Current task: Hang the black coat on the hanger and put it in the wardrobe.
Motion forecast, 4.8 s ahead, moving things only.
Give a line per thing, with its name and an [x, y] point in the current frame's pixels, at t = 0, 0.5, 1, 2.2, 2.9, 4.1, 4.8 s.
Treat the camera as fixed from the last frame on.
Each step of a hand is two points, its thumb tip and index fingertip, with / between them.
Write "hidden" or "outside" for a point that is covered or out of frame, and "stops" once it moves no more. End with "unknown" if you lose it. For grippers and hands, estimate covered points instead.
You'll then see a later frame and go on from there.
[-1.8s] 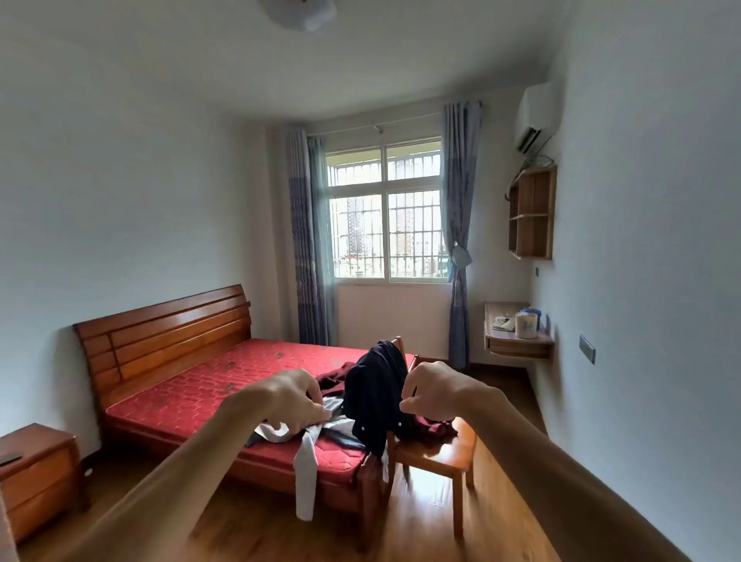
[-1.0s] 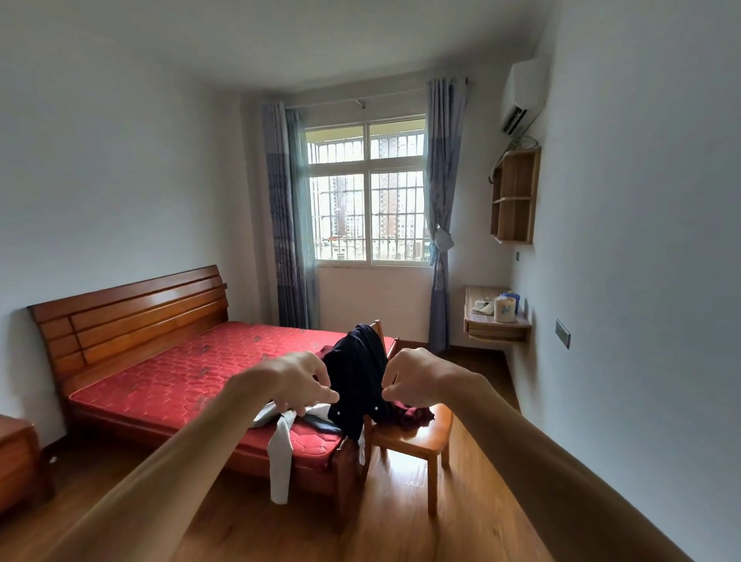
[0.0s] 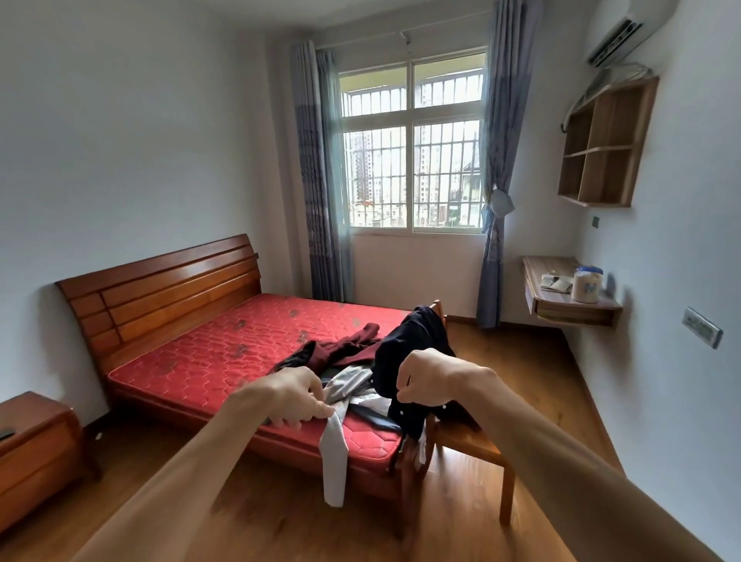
black coat: [408, 348] [408, 348] [408, 348] [408, 348] [404, 336] [361, 250] [348, 254]
left hand: [336, 407]/[326, 402] [365, 334]/[357, 337] [365, 311]/[360, 314] [403, 316]/[411, 314] [387, 294]/[397, 295] [328, 226]/[338, 247] [338, 202]/[342, 199]
right hand: [403, 390]/[407, 392] [414, 329]/[415, 331] [416, 310]/[419, 316] [424, 317]/[422, 317] [406, 299]/[409, 312] [361, 203]/[358, 196] [351, 191]/[345, 210]

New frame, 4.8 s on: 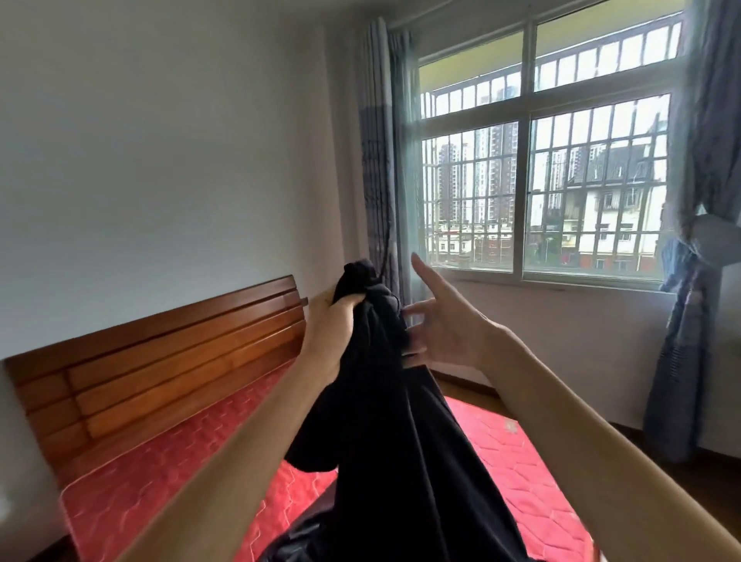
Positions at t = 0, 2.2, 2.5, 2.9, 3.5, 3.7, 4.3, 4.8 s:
black coat: [394, 452] outside outside outside hidden hidden outside outside
left hand: [365, 293]/[376, 288] outside unknown

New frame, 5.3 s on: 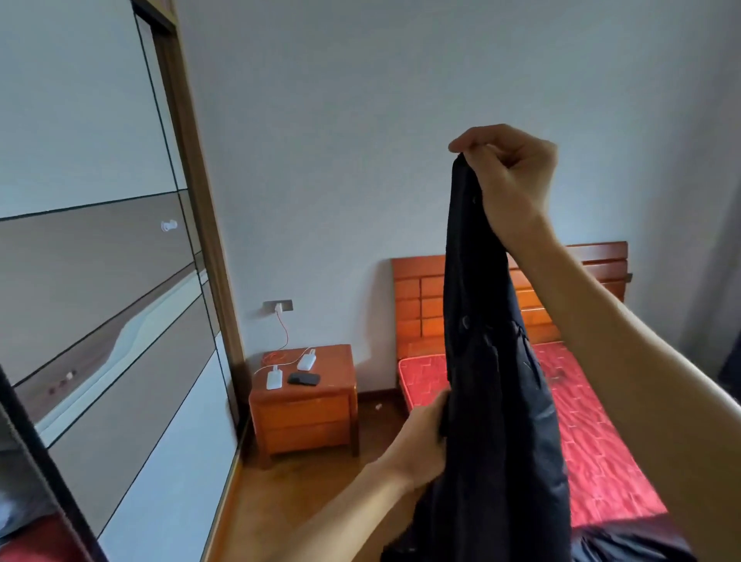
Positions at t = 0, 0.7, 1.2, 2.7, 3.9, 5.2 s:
black coat: [498, 406] [380, 425] [160, 433] outside hidden outside
left hand: [460, 434]/[469, 401] [197, 317]/[187, 349] [8, 395]/outside outside unknown
right hand: [474, 155]/[452, 149] [408, 265]/[395, 258] [224, 272]/[248, 271] outside unknown

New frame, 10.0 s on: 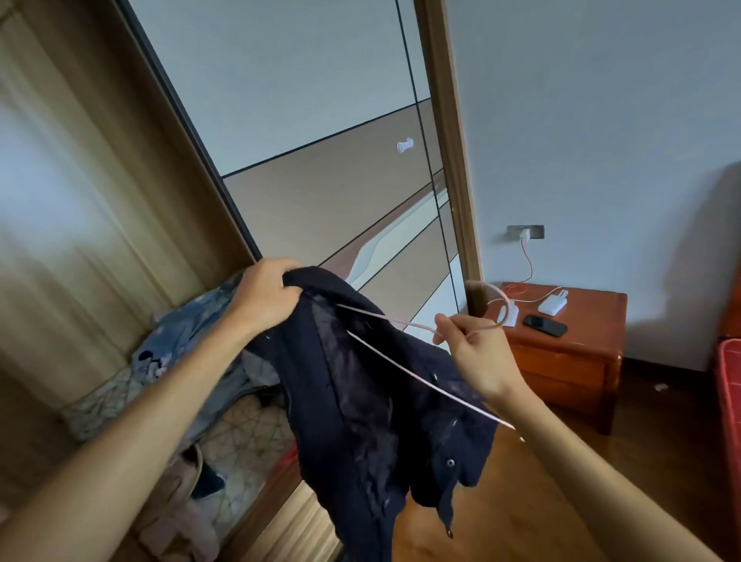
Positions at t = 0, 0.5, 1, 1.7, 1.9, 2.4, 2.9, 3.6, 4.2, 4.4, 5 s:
black coat: [365, 406] [385, 449] [353, 478] [349, 470] [354, 466] [356, 457] [382, 455] [430, 458] [403, 442] [368, 415] [219, 350]
pink wire hanger: [419, 351] [450, 405] [438, 422] [379, 405] [395, 391] [392, 347] [320, 371] [356, 371] [349, 333] [325, 313] [182, 262]
left hand: [291, 290]/[315, 283] [348, 325]/[368, 324] [322, 353]/[331, 362] [347, 371]/[347, 366] [369, 350]/[362, 358] [331, 316]/[330, 328] [266, 368]/[252, 399] [308, 353]/[284, 391] [331, 326]/[336, 332] [297, 301]/[297, 292] [205, 260]/[188, 264]
right hand: [440, 314]/[437, 344] [452, 369]/[458, 400] [445, 385]/[451, 417] [393, 343]/[383, 375] [392, 328]/[389, 353] [413, 510]/[429, 488] [482, 304]/[480, 306] [496, 295]/[505, 307] [352, 335]/[349, 315] [392, 304]/[392, 255] [244, 252]/[245, 287]

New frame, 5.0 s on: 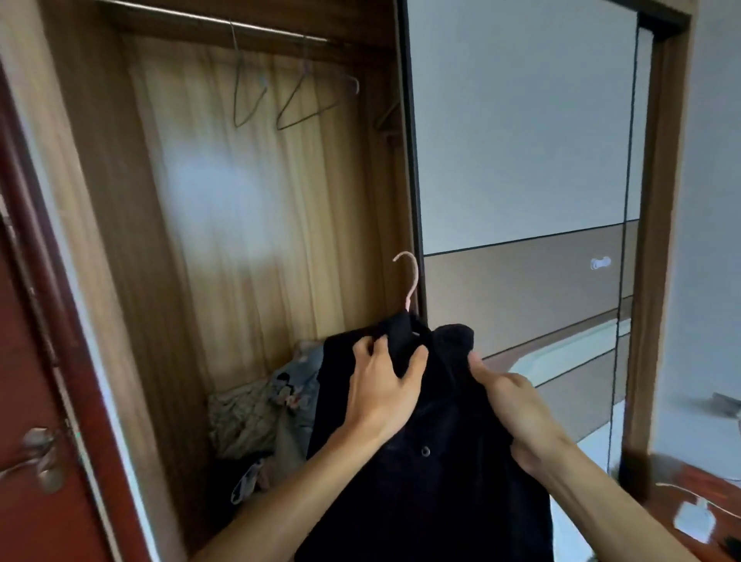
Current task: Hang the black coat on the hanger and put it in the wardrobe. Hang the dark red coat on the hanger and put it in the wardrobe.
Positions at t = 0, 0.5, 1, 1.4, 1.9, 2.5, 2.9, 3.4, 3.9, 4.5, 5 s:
black coat: [428, 463] [296, 339] [248, 255] [227, 205] [218, 171] [200, 171] [193, 193] [202, 228] [202, 228] [202, 228] hidden
pink wire hanger: [409, 345] [292, 264] [235, 192] [205, 119] [192, 58] [170, 62] [156, 44] [156, 44] hidden hidden hidden
left hand: [423, 347]/[395, 338] [320, 274]/[316, 278] [243, 209]/[235, 177] [215, 126]/[202, 108] [193, 79]/[178, 57] [176, 102]/[162, 80] [172, 127]/[160, 97] [190, 218]/[179, 177] [288, 287]/[286, 264] [551, 401]/[550, 405] outside
right hand: [463, 354]/[447, 387] [339, 265]/[318, 287] [267, 169]/[243, 198] [216, 85]/[196, 110] [192, 21]/[178, 44] [164, 42]/[162, 55] [181, 62]/[181, 78] [249, 190]/[246, 196] [365, 300]/[362, 295] [680, 421]/[662, 401] outside

